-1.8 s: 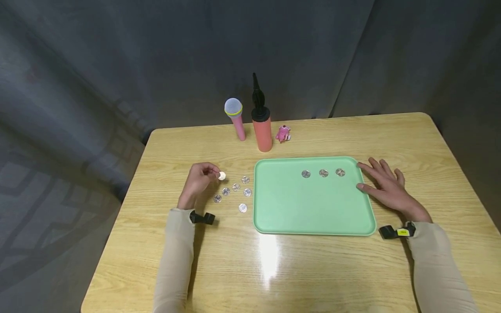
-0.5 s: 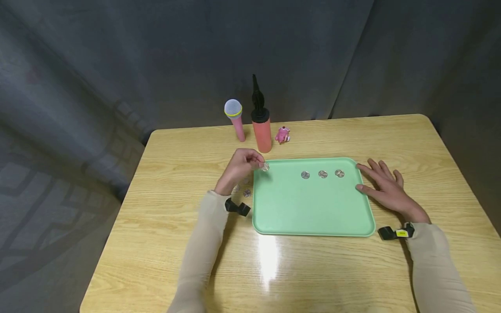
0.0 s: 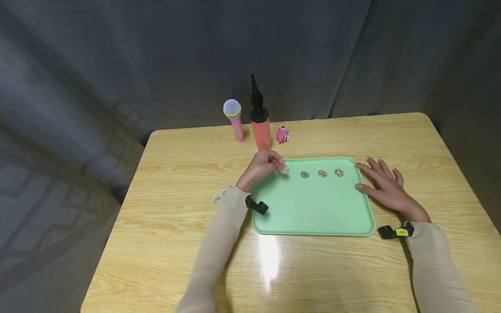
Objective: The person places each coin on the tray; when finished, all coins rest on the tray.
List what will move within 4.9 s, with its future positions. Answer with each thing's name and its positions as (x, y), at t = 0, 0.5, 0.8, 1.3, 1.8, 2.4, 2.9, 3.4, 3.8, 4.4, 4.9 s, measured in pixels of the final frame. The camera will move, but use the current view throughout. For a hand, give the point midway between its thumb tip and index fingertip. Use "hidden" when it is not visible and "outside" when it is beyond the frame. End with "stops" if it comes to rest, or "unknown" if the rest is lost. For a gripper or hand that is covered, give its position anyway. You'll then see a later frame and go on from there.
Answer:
left hand: (286, 166) (290, 172) (291, 171) (290, 172) (286, 164) (269, 159) (240, 164) (222, 175) (216, 185) (217, 195) (219, 199)

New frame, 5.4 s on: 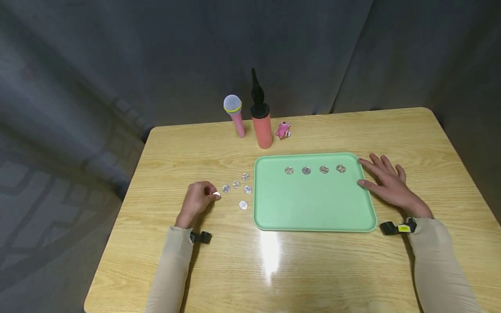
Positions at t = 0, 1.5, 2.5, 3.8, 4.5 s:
silver coin: (217, 194) (217, 183) (250, 165) (272, 170) (273, 171)
left hand: (218, 197) (217, 182) (250, 162) (277, 171) (277, 168)

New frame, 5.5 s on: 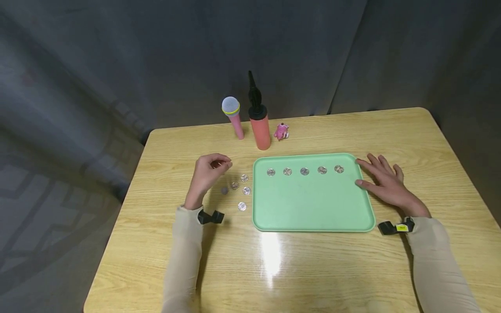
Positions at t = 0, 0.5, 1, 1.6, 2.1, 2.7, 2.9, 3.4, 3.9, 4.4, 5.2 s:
silver coin: (225, 190) (225, 190) (225, 190) (224, 189) (224, 189) (225, 188) (227, 187) (239, 180) (263, 176) (289, 181) (324, 194)
left hand: (233, 163) (223, 176) (225, 186) (227, 190) (226, 191) (225, 189) (225, 185) (240, 178) (264, 175) (290, 179) (330, 193)

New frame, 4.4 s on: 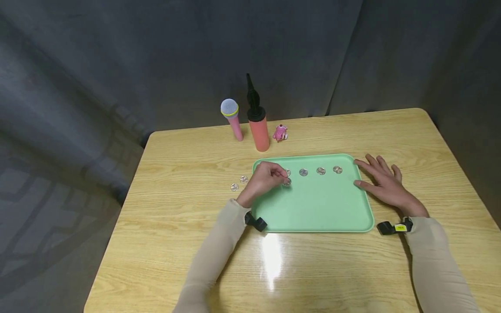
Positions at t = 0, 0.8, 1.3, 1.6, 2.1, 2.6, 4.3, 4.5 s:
silver coin: (287, 182) (323, 195) (343, 202) (347, 203) stops
left hand: (289, 180) (328, 194) (349, 201) (354, 203) (357, 205) (355, 199) (259, 173) (247, 175)

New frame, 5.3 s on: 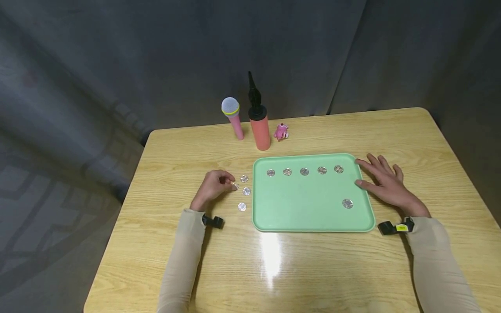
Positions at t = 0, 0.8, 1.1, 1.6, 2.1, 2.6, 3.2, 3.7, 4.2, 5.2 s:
silver coin: (235, 185) (234, 185) (234, 185) (232, 186) (231, 183) (239, 179) (260, 175) (284, 178) (303, 182) (333, 201)
left hand: (237, 185) (238, 186) (237, 186) (233, 186) (229, 181) (237, 178) (261, 174) (285, 176) (303, 180) (338, 200)

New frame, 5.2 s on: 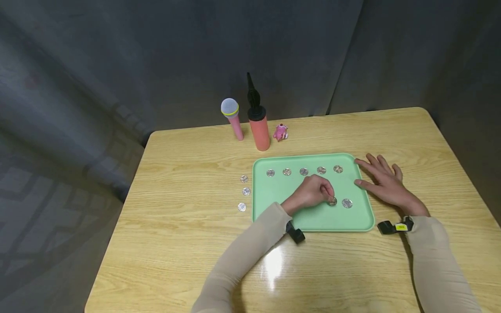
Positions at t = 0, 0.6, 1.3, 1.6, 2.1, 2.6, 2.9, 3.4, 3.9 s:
left hand: (337, 200) (337, 203) (337, 204) (335, 196) (317, 180) (287, 170) (272, 168) (251, 168) (243, 173)

